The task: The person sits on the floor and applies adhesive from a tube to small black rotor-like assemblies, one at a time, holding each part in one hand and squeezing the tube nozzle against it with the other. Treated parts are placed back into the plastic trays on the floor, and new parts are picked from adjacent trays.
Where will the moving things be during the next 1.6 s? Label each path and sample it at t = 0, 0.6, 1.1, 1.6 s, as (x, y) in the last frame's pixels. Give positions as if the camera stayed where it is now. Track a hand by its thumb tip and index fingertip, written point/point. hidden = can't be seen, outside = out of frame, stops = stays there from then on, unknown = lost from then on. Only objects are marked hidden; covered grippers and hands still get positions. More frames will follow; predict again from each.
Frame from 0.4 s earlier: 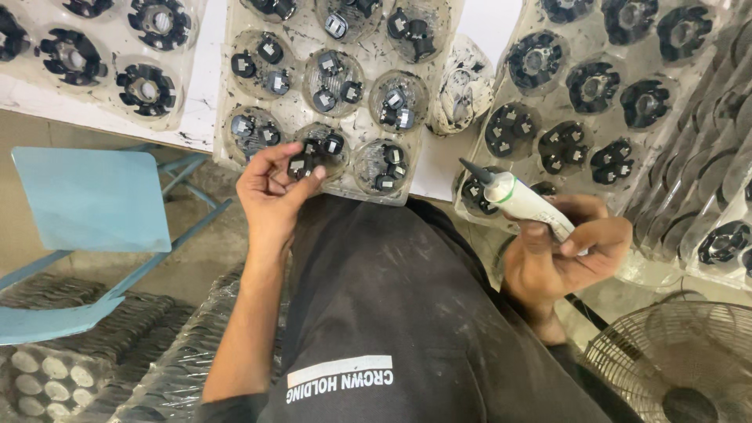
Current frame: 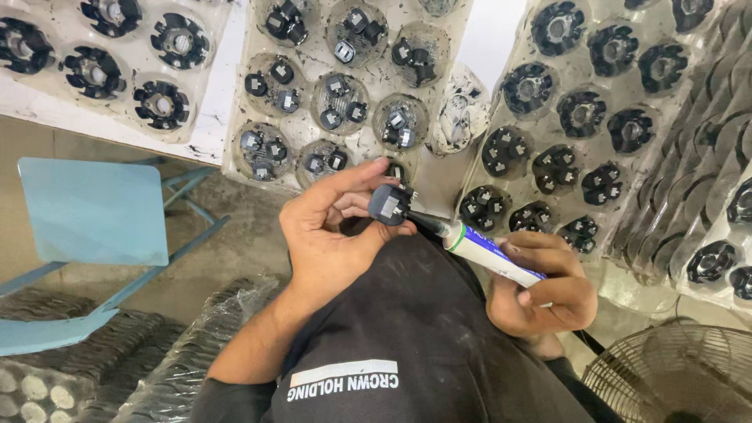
white and blue adhesive tube: (488, 253) (472, 245) stops
right hand: (494, 257)/(533, 282) (494, 251)/(512, 275) (493, 257)/(513, 279) (492, 254)/(512, 284)

